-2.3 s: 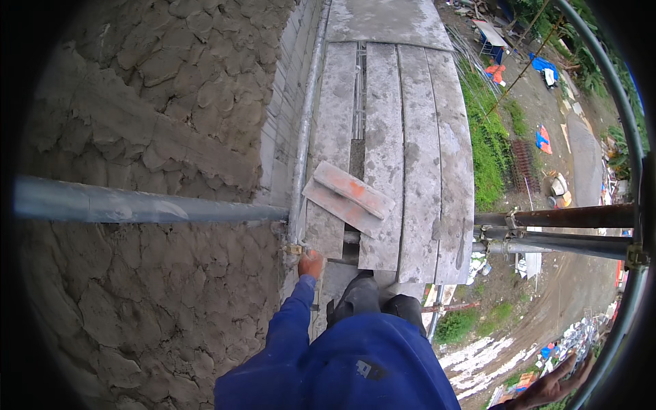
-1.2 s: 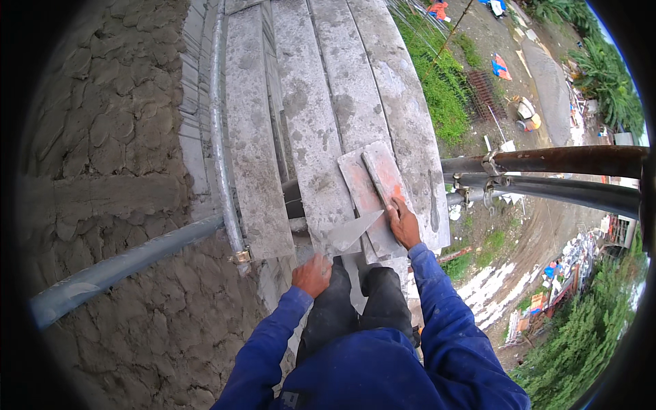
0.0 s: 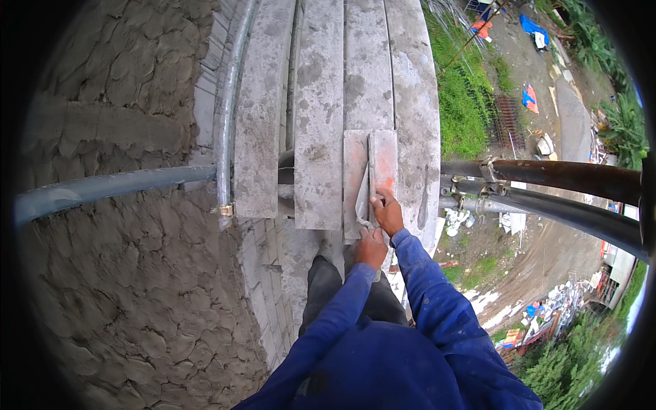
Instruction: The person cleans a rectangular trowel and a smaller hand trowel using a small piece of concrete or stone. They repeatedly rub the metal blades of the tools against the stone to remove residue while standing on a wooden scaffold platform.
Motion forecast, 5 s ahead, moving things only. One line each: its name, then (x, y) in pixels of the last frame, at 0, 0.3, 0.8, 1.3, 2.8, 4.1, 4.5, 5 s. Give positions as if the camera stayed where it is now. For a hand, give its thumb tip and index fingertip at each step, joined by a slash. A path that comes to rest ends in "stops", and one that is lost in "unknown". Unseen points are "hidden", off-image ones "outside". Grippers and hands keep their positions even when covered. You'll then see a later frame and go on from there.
small pointed metal hand trowel: (363, 208) (342, 176) (353, 220) (347, 210) (348, 192) (351, 170) (351, 150) (358, 160)
left hand: (376, 226)/(369, 232) (353, 199)/(343, 203) (358, 252)/(345, 249) (340, 242)/(329, 241) (341, 222)/(330, 222) (351, 190)/(342, 194) (348, 179)/(341, 188) (351, 177)/(347, 189)
right hand: (374, 199)/(377, 190) (373, 199)/(377, 189) (374, 198)/(378, 189) (373, 197)/(377, 188) (376, 192)/(380, 184) (373, 180)/(379, 172) (372, 179)/(377, 171) (376, 181)/(382, 173)

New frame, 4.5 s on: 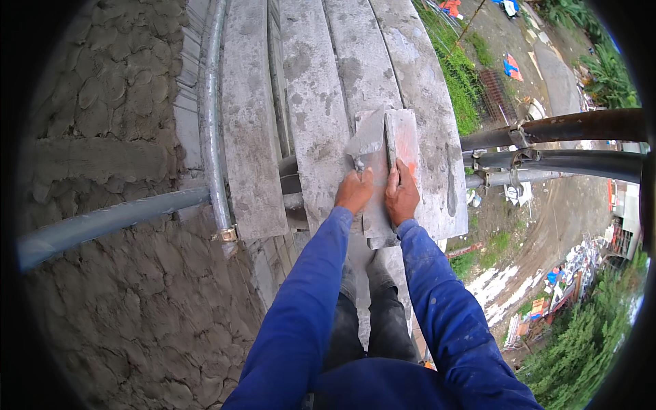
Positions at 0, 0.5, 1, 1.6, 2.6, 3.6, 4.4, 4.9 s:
small pointed metal hand trowel: (365, 143) (375, 153) (354, 175) (365, 186) (376, 149) (371, 144) (357, 228) (362, 220)
left hand: (368, 176)/(361, 188) (372, 173)/(368, 188) (364, 202)/(352, 205) (379, 205)/(367, 211) (389, 161)/(385, 178) (380, 162)/(370, 172) (368, 253)/(358, 257) (361, 243)/(346, 248)

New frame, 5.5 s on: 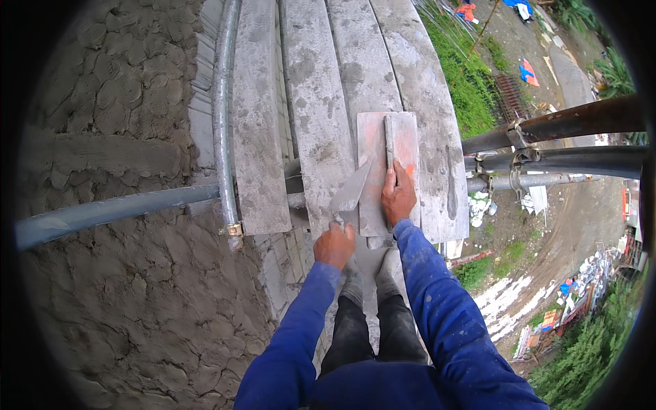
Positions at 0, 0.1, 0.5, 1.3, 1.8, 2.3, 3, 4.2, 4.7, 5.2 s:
small pointed metal hand trowel: (346, 197) (348, 218) (347, 193) (340, 135) (356, 162) (339, 217) (355, 237) (353, 180) (363, 212) (346, 193)
left hand: (349, 227)/(337, 234) (348, 235)/(337, 241) (346, 213)/(333, 220) (348, 169)/(336, 179) (358, 180)/(346, 189) (344, 243)/(331, 251) (355, 264)/(343, 268) (362, 216)/(352, 226) (368, 230)/(358, 239) (357, 212)/(355, 222)

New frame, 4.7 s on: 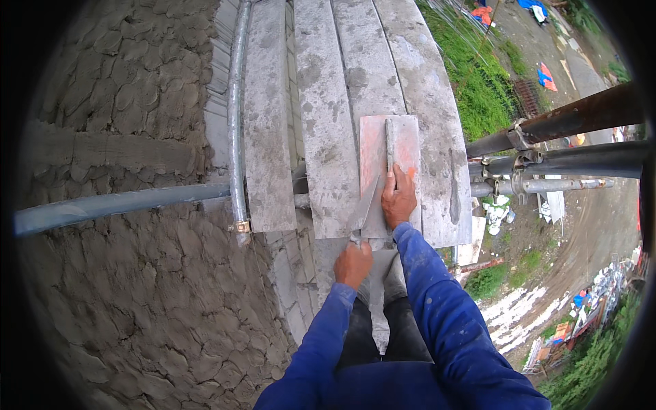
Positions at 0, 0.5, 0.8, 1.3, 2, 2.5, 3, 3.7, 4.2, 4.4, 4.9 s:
rectangular orange-gray plastering float: (390, 173) (386, 176) (382, 175) (386, 174) (388, 170) (385, 174) (387, 177) (382, 182) (386, 185) (391, 183) (374, 175)
small pointed metal hand trowel: (361, 214) (343, 195) (353, 164) (360, 165) (364, 169) (343, 147) (350, 192) (338, 250) (407, 272) (449, 231) (422, 217)
left hand: (365, 232)/(356, 240) (352, 213)/(352, 224) (364, 180)/(371, 194) (367, 185)/(362, 188) (370, 194)/(366, 202) (351, 182)/(336, 194) (349, 233)/(334, 230) (341, 290)/(327, 284) (399, 318)/(395, 300) (390, 227)/(382, 213) (375, 167)/(363, 160)
right hand: (391, 174)/(395, 164) (390, 173)/(395, 164) (390, 173)/(394, 165) (390, 177)/(396, 168) (385, 177)/(391, 169) (382, 175)/(386, 167) (387, 175)/(391, 166) (399, 184)/(407, 174) (404, 305)/(392, 295) (415, 289)/(423, 268) (411, 262)/(427, 243)

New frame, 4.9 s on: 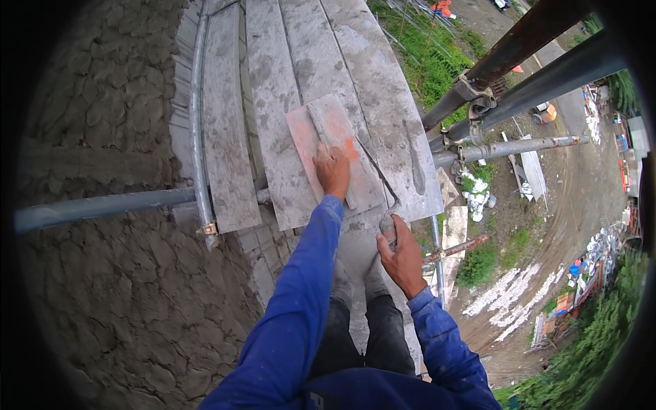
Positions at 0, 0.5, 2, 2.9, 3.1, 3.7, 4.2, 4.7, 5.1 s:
small pointed metal hand trowel: (386, 190) (373, 218) (368, 199) (378, 180) (387, 225) (373, 247) (370, 240) (370, 197) (370, 203)
right hand: (381, 238)/(396, 216) (374, 258)/(390, 243) (364, 231)/(380, 227) (374, 229)/(392, 222) (377, 255)/(394, 248) (356, 280)/(373, 275) (352, 271)/(367, 271) (354, 245)/(372, 244) (355, 248)/(372, 249)

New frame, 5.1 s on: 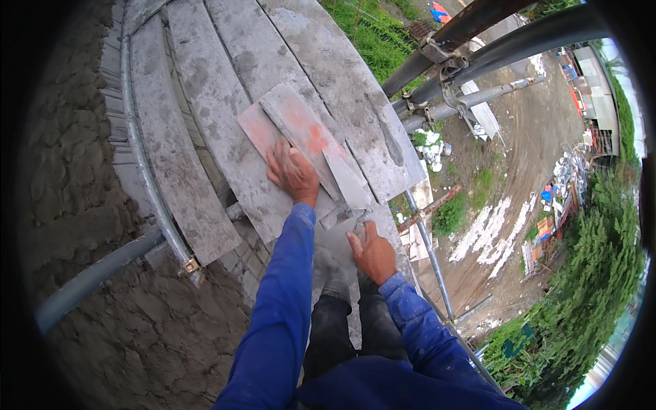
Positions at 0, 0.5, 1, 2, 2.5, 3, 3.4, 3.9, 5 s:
small pointed metal hand trowel: (352, 189) (356, 178) (352, 190) (339, 172) (349, 188) (365, 212) (370, 206) (334, 184) (351, 191)
right hand: (351, 239)/(367, 234) (357, 224)/(372, 217) (349, 238)/(365, 230) (340, 228)/(357, 221) (348, 230)/(363, 225) (357, 247)/(371, 243) (359, 250)/(370, 245) (332, 228)/(344, 226) (358, 231)/(354, 242)

